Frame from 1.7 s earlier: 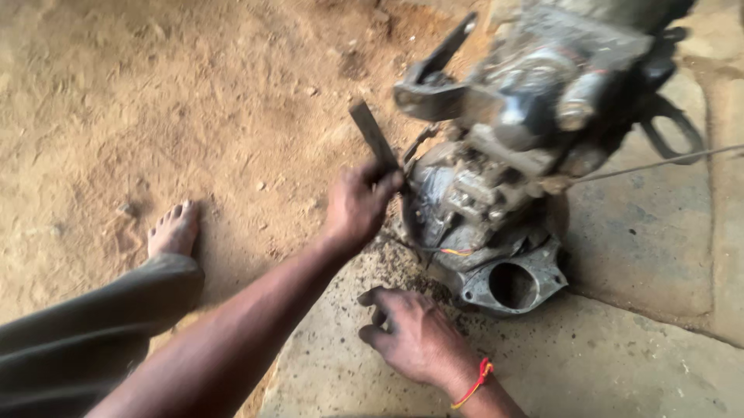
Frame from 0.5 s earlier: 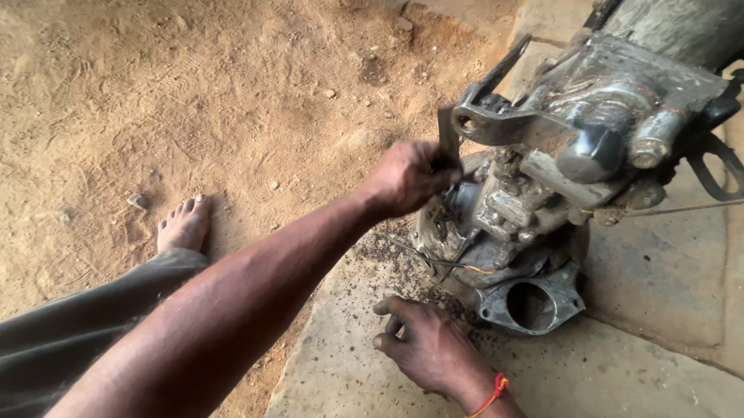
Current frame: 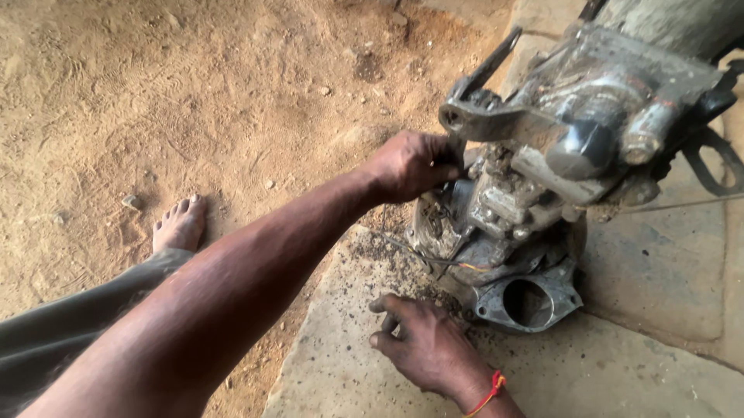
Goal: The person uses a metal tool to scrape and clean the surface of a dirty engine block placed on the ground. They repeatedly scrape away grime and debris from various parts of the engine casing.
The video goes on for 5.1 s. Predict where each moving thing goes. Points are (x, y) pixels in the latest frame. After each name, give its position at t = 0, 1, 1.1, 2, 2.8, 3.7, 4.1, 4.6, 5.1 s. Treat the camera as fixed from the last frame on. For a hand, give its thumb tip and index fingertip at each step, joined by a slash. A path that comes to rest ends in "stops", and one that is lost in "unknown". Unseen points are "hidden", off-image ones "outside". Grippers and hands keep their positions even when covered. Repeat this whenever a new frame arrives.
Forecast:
flat metal scraper blade: (457, 157) (431, 162) (432, 131) (428, 138) (428, 170) (433, 153) (392, 199) (425, 199) (434, 195)
left hand: (456, 173)/(457, 178) (440, 185)/(439, 187) (440, 167)/(441, 171) (444, 159)/(445, 159) (434, 187)/(433, 197) (446, 165)/(445, 176) (380, 182)/(394, 182) (405, 209)/(428, 202) (425, 196)/(434, 198)

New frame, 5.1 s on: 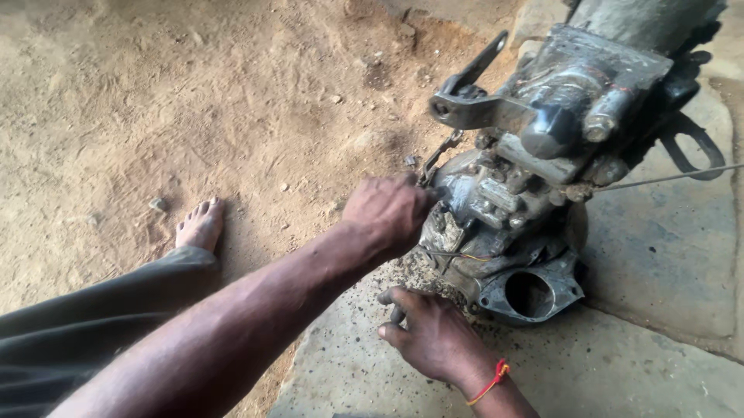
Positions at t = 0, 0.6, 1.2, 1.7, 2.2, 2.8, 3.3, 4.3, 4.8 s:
flat metal scraper blade: (437, 194) (441, 179) (445, 165) (451, 174) (448, 179) (450, 177) (435, 179) (421, 210) (450, 174)
left hand: (428, 194)/(438, 198) (447, 195)/(430, 197) (413, 179)/(442, 158) (427, 188)/(440, 178) (423, 180)/(439, 184) (420, 180)/(442, 183) (411, 176)/(439, 189) (393, 216)/(418, 201) (423, 175)/(442, 182)

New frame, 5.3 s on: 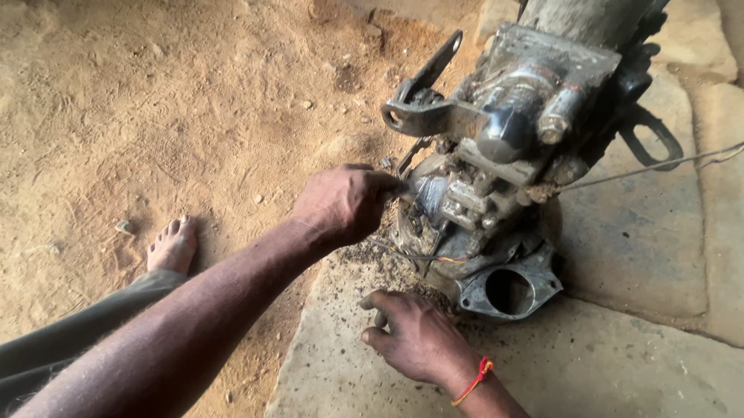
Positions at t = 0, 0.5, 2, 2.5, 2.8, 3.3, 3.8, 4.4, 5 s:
flat metal scraper blade: (402, 187) (406, 205) (411, 217) (406, 217) (403, 218) (399, 218) (410, 228) (379, 236) (404, 233)
left hand: (391, 179)/(409, 188) (377, 211)/(414, 215) (407, 219)/(392, 243) (403, 223)/(392, 245) (408, 225)/(395, 239) (394, 219)/(398, 207) (387, 256)/(407, 222) (378, 253)/(381, 232) (402, 245)/(401, 224)
right hand: (365, 335)/(368, 305) (364, 337)/(372, 308) (367, 340)/(375, 309) (368, 340)/(375, 306) (367, 343)/(380, 307) (369, 344)/(378, 315) (370, 343)/(385, 327) (369, 347)/(381, 319) (371, 356)/(385, 342)

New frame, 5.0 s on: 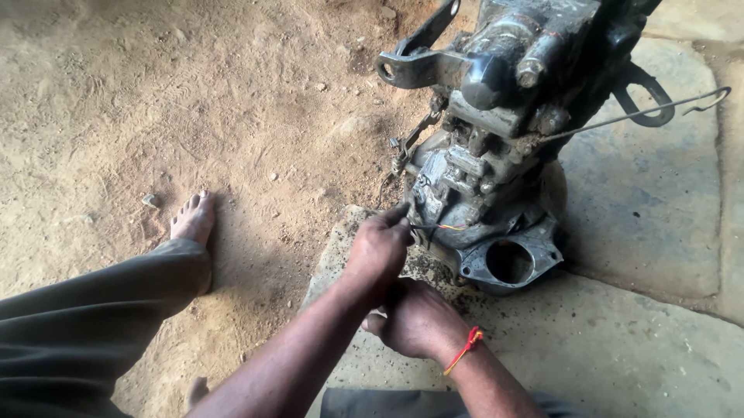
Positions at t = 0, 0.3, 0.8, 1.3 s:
flat metal scraper blade: (408, 209) (413, 204) (411, 198) (360, 195)
left hand: (405, 219)/(406, 202) (405, 216)/(406, 199) (385, 202)/(411, 198) (346, 191)/(329, 206)
right hand: (371, 323)/(386, 313) (368, 325)/(385, 307) (367, 321)/(374, 292) (361, 317)/(367, 292)

